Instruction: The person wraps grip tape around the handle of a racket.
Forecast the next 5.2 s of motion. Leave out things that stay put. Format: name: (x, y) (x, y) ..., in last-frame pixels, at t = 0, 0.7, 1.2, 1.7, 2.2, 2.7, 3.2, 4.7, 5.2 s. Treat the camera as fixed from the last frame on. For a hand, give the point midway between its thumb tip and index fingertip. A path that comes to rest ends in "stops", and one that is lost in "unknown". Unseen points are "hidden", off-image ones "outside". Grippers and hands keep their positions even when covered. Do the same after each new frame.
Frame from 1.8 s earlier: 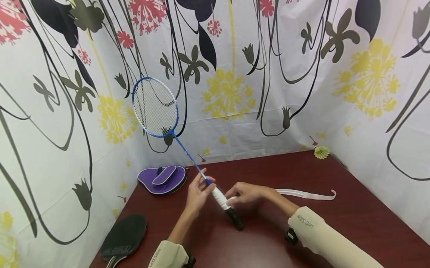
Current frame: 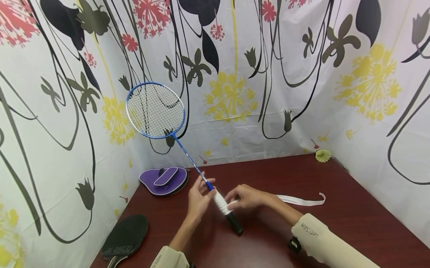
blue and white badminton racket: (185, 152) (189, 151) (187, 151) (190, 151) (189, 151) (191, 151) (191, 151) (196, 148) (199, 149)

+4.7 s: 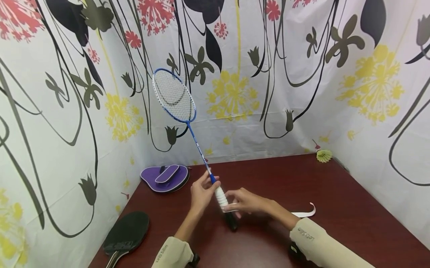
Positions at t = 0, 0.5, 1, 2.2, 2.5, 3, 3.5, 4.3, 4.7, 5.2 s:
blue and white badminton racket: (198, 146) (201, 147) (202, 147) (193, 148) (195, 148) (196, 147) (193, 150) (189, 149) (190, 148) (192, 147)

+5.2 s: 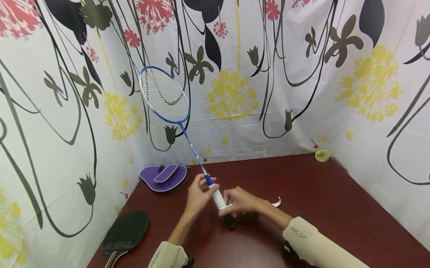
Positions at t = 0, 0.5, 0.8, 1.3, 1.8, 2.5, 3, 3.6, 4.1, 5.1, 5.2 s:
blue and white badminton racket: (191, 146) (196, 145) (197, 144) (196, 143) (193, 143) (195, 143) (192, 146) (199, 141) (198, 143) (201, 141) (202, 141)

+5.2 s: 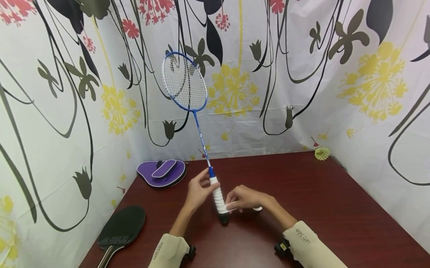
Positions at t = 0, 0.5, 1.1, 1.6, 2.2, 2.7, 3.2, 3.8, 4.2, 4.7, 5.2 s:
blue and white badminton racket: (202, 138) (198, 138) (204, 138) (201, 138) (198, 139) (195, 142) (190, 141) (195, 143) stops

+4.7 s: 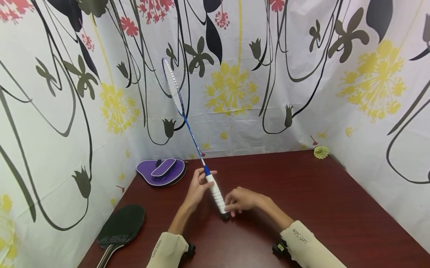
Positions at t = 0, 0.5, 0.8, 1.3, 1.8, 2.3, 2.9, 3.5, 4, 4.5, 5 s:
blue and white badminton racket: (193, 139) (194, 139) (191, 139) (192, 138) (192, 139) (193, 138) (191, 139) (190, 139) (189, 139) (188, 139) (183, 142)

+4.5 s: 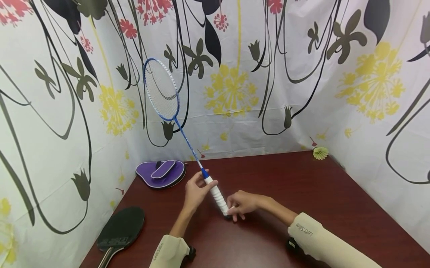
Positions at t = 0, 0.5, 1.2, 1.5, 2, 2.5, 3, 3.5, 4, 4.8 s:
blue and white badminton racket: (187, 141) (183, 144) (182, 143) (178, 142) (167, 141) (160, 143) (154, 143) (154, 142) (156, 141) (169, 139)
white grip tape: (218, 197) (215, 198) (218, 196) (218, 195) (217, 190) (215, 188) (211, 185) (213, 187) (215, 188) (218, 191)
left hand: (217, 176) (212, 174) (214, 174) (212, 173) (208, 170) (205, 169) (203, 168) (202, 169) (204, 168) (210, 170)
right hand: (233, 213) (235, 211) (230, 207) (226, 209) (223, 203) (227, 196) (226, 200) (230, 201) (235, 198) (235, 202)

